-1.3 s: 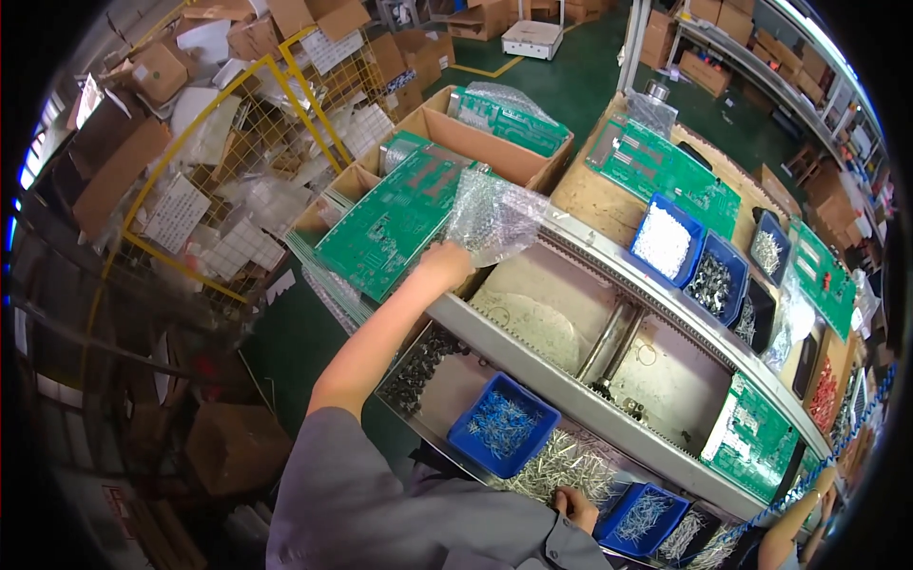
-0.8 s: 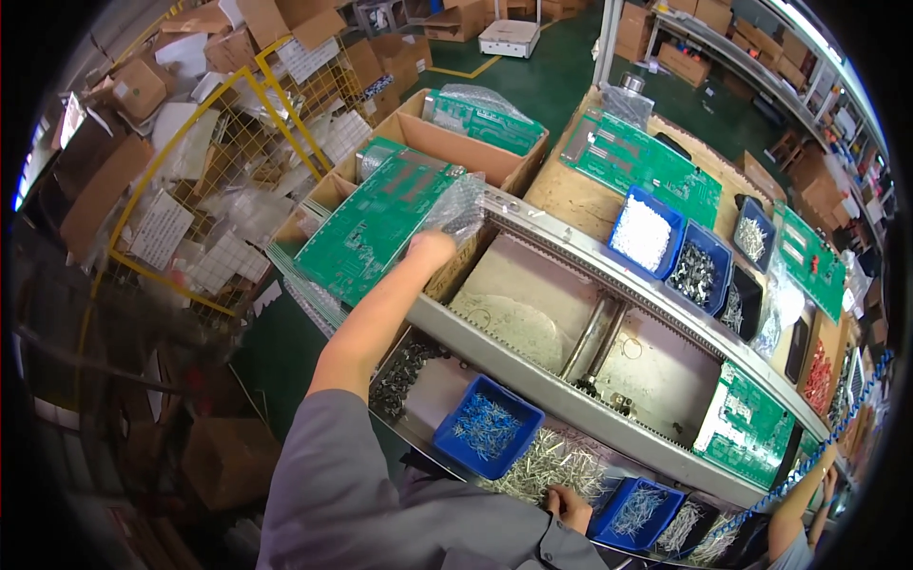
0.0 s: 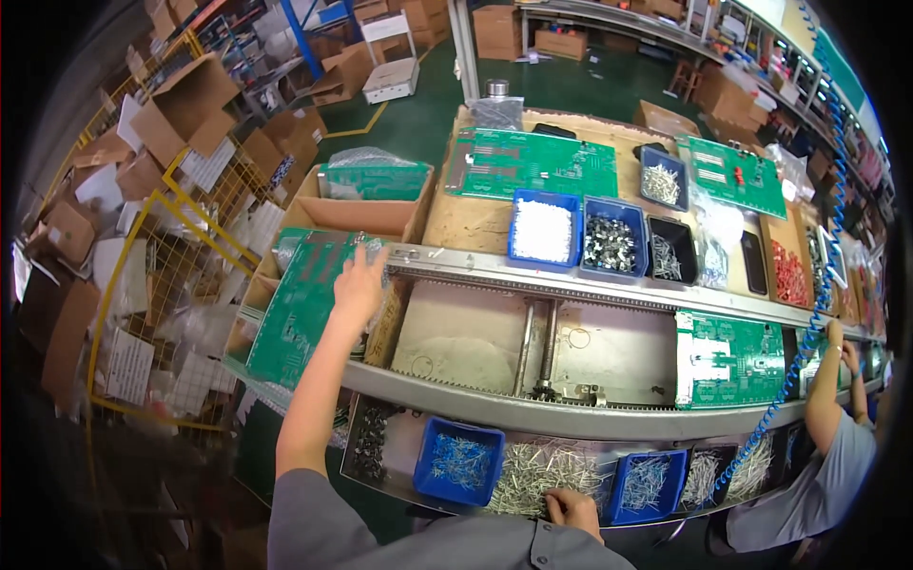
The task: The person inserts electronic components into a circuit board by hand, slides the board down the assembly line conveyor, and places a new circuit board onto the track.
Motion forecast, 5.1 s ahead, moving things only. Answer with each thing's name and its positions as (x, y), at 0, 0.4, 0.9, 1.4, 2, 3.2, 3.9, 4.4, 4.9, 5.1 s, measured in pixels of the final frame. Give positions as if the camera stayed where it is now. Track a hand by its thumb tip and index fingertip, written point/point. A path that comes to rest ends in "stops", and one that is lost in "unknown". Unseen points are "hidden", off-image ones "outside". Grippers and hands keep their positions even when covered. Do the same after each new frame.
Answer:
green circuit board: (302, 306) (302, 306) (302, 306) (302, 306) (305, 297) (276, 296) (227, 237) (304, 245) (350, 325) (383, 335)
clear bubble wrap sheet: (365, 251) (362, 281) (366, 308) stops
left hand: (378, 289)/(376, 259) (369, 313)/(369, 307) (388, 325)/(374, 320) (381, 329)/(372, 320) (313, 323)/(283, 294) (227, 288)/(228, 272) (179, 290)/(184, 269) (340, 293)/(369, 284) (358, 301)/(383, 311) (382, 306)/(411, 310)
right hand: (549, 499)/(549, 493) (547, 498)/(547, 492) (546, 500)/(546, 494) (543, 498)/(543, 491) (542, 494)/(543, 488) (542, 492)/(543, 485) (557, 489)/(557, 485) (529, 444)/(469, 451) (468, 439)/(447, 442) (478, 432)/(464, 424)

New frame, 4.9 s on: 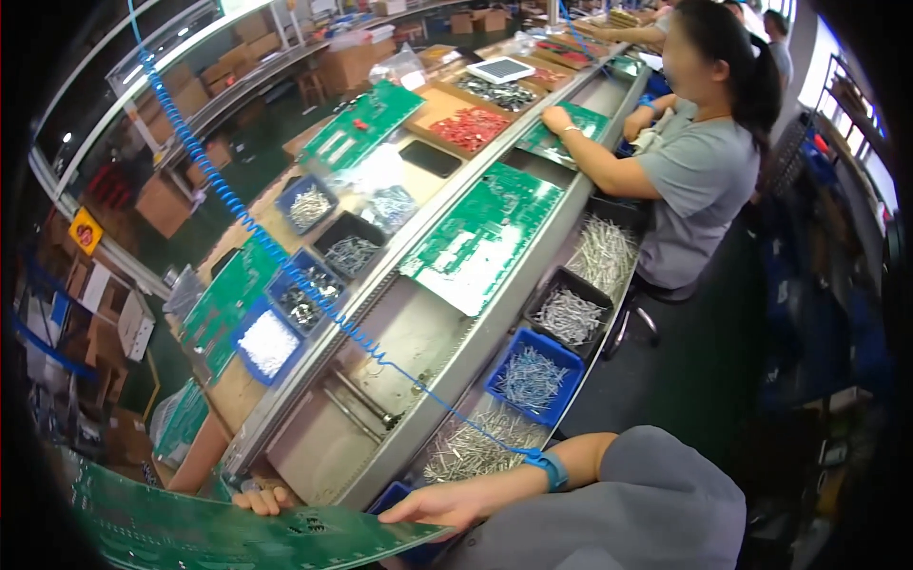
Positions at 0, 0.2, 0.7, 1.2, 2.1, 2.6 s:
green circuit board: (235, 536) (259, 521) (349, 430) (352, 413) (351, 409) (355, 403)
left hand: (233, 517)/(244, 508) (246, 504)/(256, 489) (265, 497)/(272, 479) (289, 481)/(291, 468) (298, 485)/(291, 465) (303, 483)/(297, 462)
right hand: (381, 513)/(373, 529) (384, 500)/(374, 506) (404, 370)/(397, 361) (399, 352)/(392, 345) (407, 342)/(400, 336) (409, 341)/(403, 331)

